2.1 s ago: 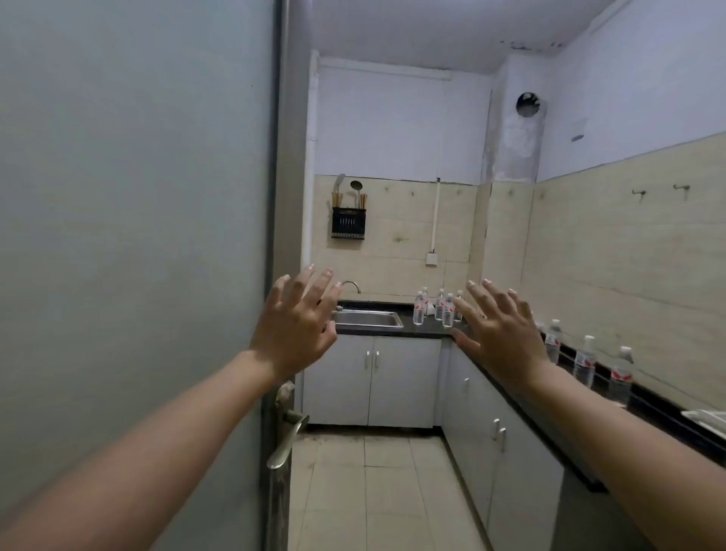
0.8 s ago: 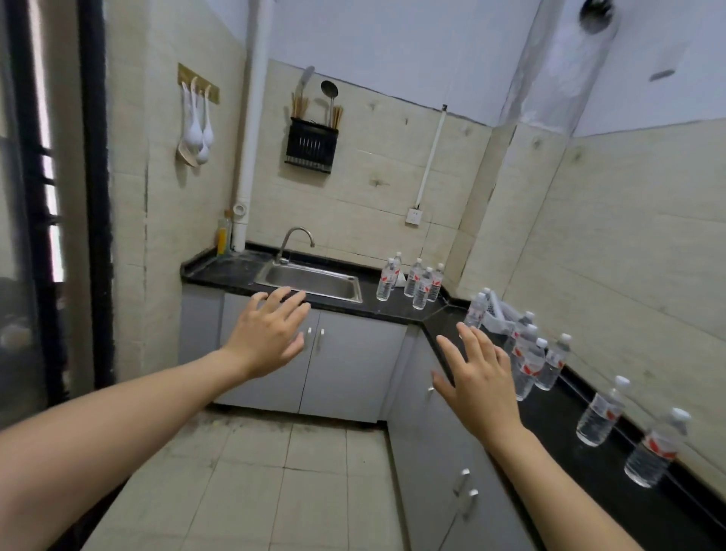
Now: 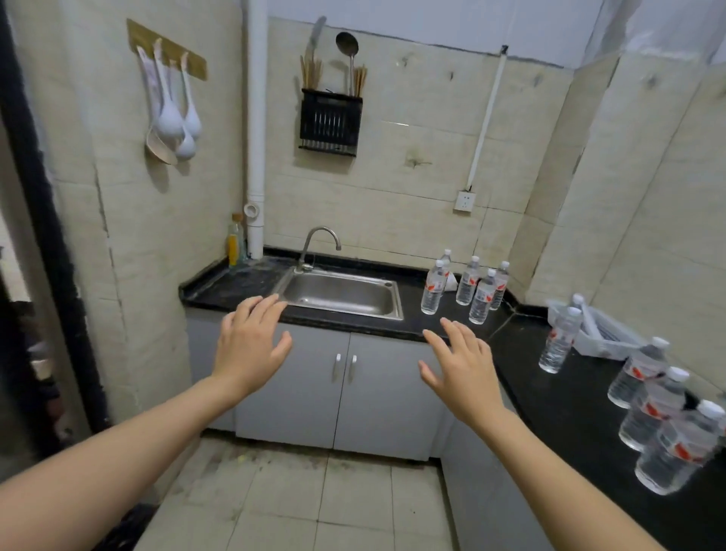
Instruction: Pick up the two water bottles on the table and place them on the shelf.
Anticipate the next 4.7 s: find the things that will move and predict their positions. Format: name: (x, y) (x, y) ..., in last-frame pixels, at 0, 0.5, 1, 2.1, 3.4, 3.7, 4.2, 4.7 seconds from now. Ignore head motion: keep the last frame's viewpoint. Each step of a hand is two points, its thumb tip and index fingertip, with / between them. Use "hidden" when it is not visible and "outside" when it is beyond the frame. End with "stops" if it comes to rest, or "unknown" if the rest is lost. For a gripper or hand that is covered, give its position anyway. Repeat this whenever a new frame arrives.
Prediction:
clear water bottle with white cap and red label: (432, 289) (432, 289) (432, 289) (432, 289) (454, 287) (453, 290) (452, 301) (477, 357)
clear water bottle with white cap and red label: (445, 268) (445, 268) (445, 268) (445, 268) (443, 268) (442, 270) (428, 285) (457, 332)
left hand: (287, 334)/(279, 318) (276, 342)/(270, 334) (339, 326)/(337, 322) (396, 295)/(398, 299) (447, 272)/(438, 265) (449, 275)/(440, 265) (435, 290)/(431, 279) (457, 341)/(468, 327)
right hand: (424, 379)/(432, 341) (376, 363)/(383, 349) (403, 338)/(414, 333) (426, 300)/(436, 297) (447, 276)/(460, 275) (444, 281)/(460, 277) (442, 290)/(459, 288) (468, 336)/(493, 343)

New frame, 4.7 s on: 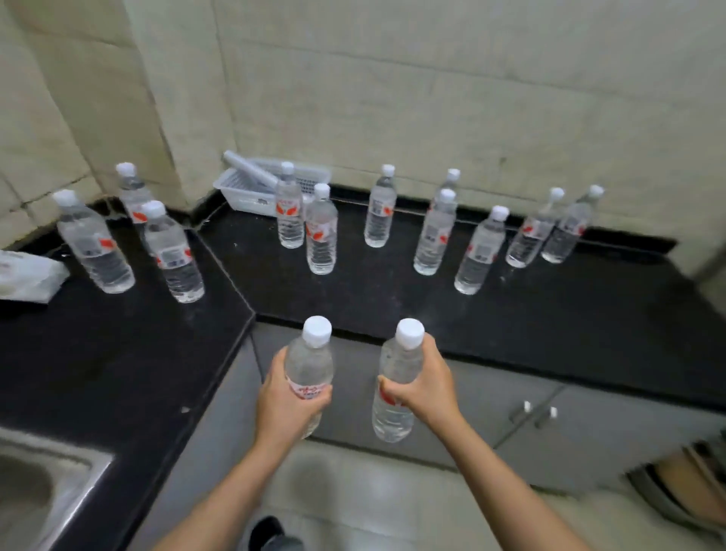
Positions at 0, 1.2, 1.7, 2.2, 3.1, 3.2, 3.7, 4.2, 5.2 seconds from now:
clear water bottle with white cap and red label: (398, 381) outside outside outside outside outside outside outside outside
clear water bottle with white cap and red label: (307, 376) outside outside outside outside outside outside outside outside
left hand: (332, 389)/(301, 348) outside outside outside outside outside outside outside outside
right hand: (377, 378)/(400, 342) outside outside outside outside outside outside outside outside

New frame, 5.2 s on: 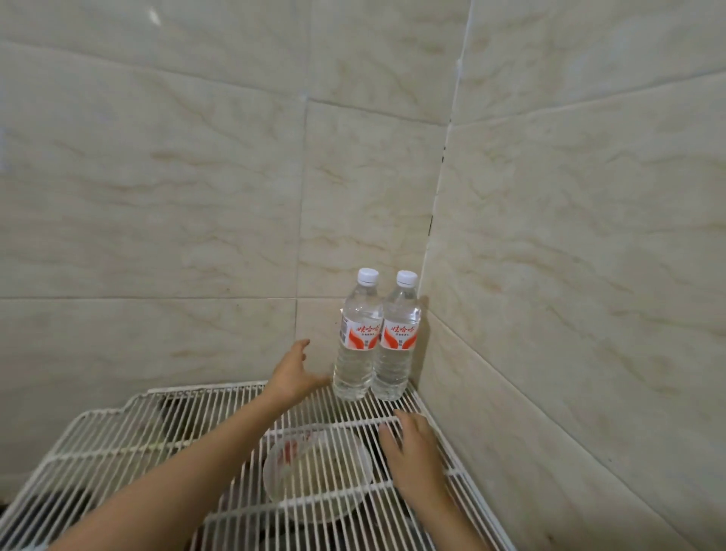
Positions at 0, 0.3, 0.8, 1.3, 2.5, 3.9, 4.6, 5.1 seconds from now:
left hand: (333, 378)/(305, 338) (209, 415)/(192, 389) unknown
right hand: (382, 419)/(394, 402) (327, 462)/(333, 438) outside/(189, 499) unknown

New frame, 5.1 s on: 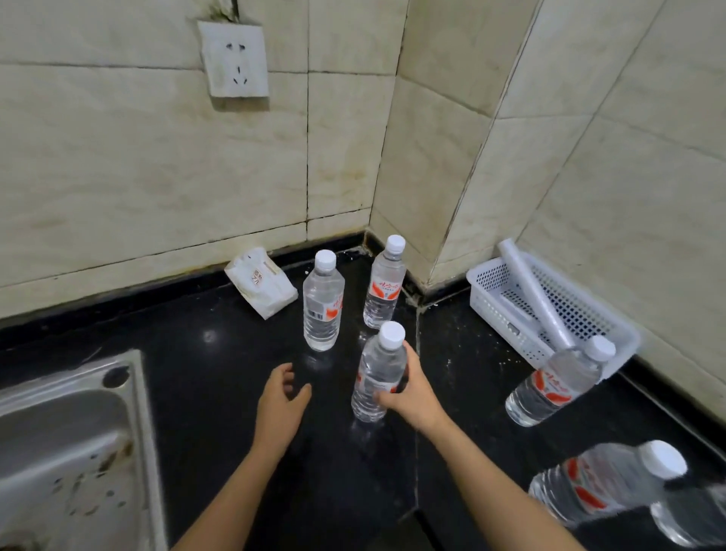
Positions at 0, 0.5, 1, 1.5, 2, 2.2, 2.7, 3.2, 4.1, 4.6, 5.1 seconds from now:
clear water bottle with white cap and red label: (378, 373) (368, 370) (373, 371) (446, 515) outside hidden hidden hidden hidden hidden hidden
clear water bottle with white cap and red label: (323, 302) (322, 298) (314, 348) (341, 461) outside outside outside hidden hidden hidden hidden
left hand: (308, 386)/(292, 364) (345, 315)/(304, 286) (327, 375)/(312, 328) (359, 495)/(350, 439) outside outside unknown
right hand: (366, 399)/(390, 347) (345, 382)/(380, 357) (347, 381)/(388, 355) (418, 517)/(468, 493) outside unknown

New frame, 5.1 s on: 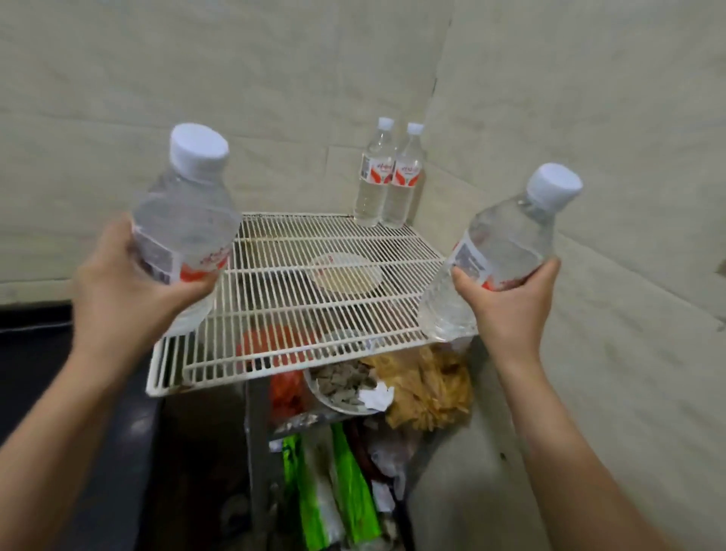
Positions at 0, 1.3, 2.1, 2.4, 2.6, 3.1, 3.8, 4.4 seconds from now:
clear water bottle with white cap and red label: (493, 259) (418, 191) (416, 191) (421, 182) (421, 182) hidden hidden hidden
clear water bottle with white cap and red label: (184, 236) (343, 185) (379, 196) (377, 196) (377, 196) (377, 196) hidden hidden
left hand: (234, 278)/(185, 234) (365, 189)/(351, 165) (393, 207)/(372, 178) (350, 208)/(329, 181) (301, 199)/(276, 174) outside unknown
right hand: (448, 269)/(515, 253) (395, 204)/(433, 183) (396, 215)/(424, 196) (389, 201)/(421, 164) (357, 233)/(369, 195) (242, 308)/(218, 272) unknown

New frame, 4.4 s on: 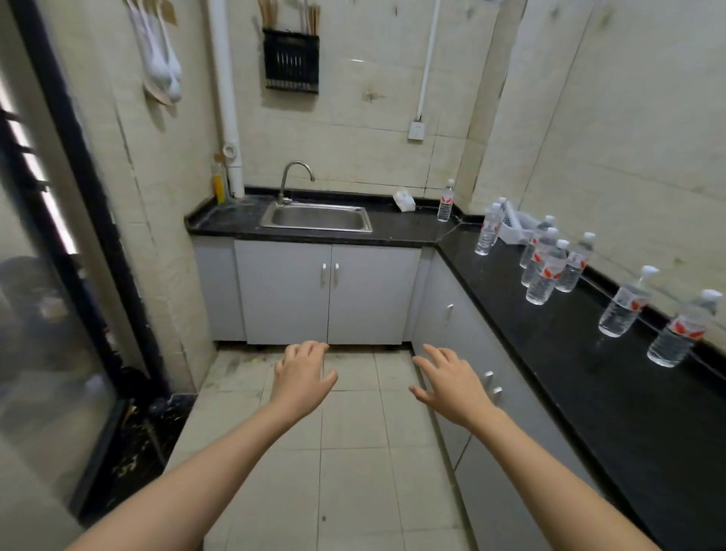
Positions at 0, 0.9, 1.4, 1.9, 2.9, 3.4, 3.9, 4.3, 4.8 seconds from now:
left hand: (333, 364)/(326, 340) (353, 253)/(347, 245) (363, 217)/(361, 213) (376, 218)/(374, 215) (426, 218)/(424, 216) (438, 217)/(437, 217) (447, 198)/(441, 193) (451, 203)/(441, 194) (450, 206)/(443, 198)
right hand: (410, 382)/(414, 353) (398, 267)/(402, 260) (399, 225)/(406, 221) (410, 223)/(418, 221) (446, 223)/(452, 224) (466, 221)/(477, 220) (485, 210)/(503, 206) (483, 216)/(506, 214) (478, 216)/(499, 214)

